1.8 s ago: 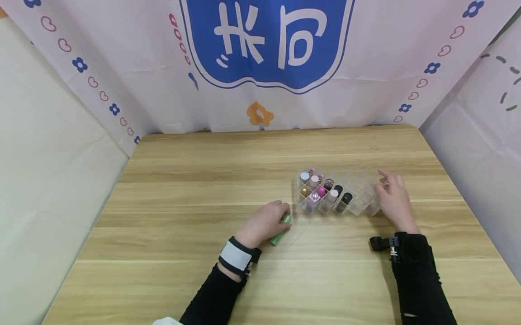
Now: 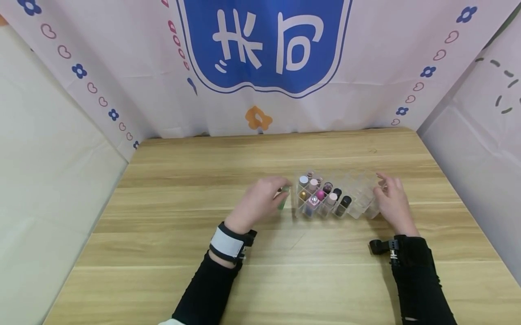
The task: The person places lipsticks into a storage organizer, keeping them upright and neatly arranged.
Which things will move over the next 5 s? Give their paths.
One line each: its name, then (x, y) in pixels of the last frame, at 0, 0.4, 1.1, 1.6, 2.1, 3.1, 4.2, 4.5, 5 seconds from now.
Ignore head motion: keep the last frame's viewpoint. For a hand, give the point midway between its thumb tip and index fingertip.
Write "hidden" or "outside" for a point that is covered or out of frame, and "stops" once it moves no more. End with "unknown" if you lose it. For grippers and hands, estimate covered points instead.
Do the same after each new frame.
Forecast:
mint green lipstick tube: (282, 199) (290, 188) (302, 173) (312, 167) (320, 167) (328, 167) (323, 177) stops
left hand: (283, 190) (289, 179) (302, 166) (311, 159) (320, 157) (325, 159) (321, 171) (317, 170) (298, 167)

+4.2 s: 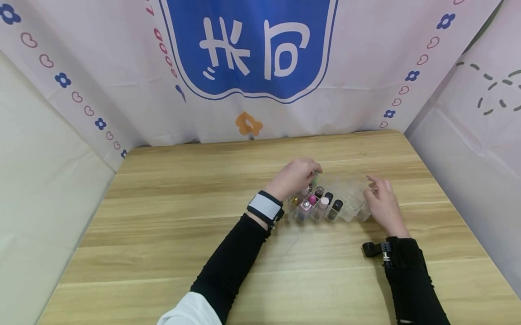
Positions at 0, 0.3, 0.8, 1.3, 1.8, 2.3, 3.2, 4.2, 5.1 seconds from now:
mint green lipstick tube: (314, 181) (315, 181) (314, 180) (314, 180) (314, 180) (312, 180) (301, 181) (280, 183) (262, 187)
clear plastic organizer with lipsticks: (329, 200) (329, 200) (329, 200) (329, 200) (331, 198) (328, 198) (317, 200) (295, 202) (275, 204)
left hand: (311, 175) (307, 174) (289, 172) (286, 195) (285, 195) (284, 195) (272, 197) (250, 200) (230, 204)
right hand: (360, 181) (360, 181) (360, 181) (359, 180) (362, 180) (360, 182) (349, 183) (327, 186) (307, 188)

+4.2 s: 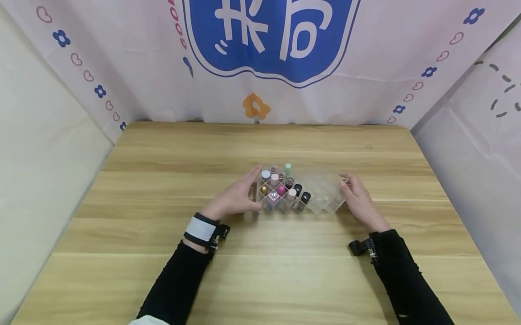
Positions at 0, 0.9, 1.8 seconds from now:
mint green lipstick tube: (287, 171) (268, 173) (251, 176)
clear plastic organizer with lipsticks: (300, 190) (280, 192) (263, 196)
left hand: (256, 185) (235, 188) (217, 191)
right hand: (333, 176) (313, 178) (297, 180)

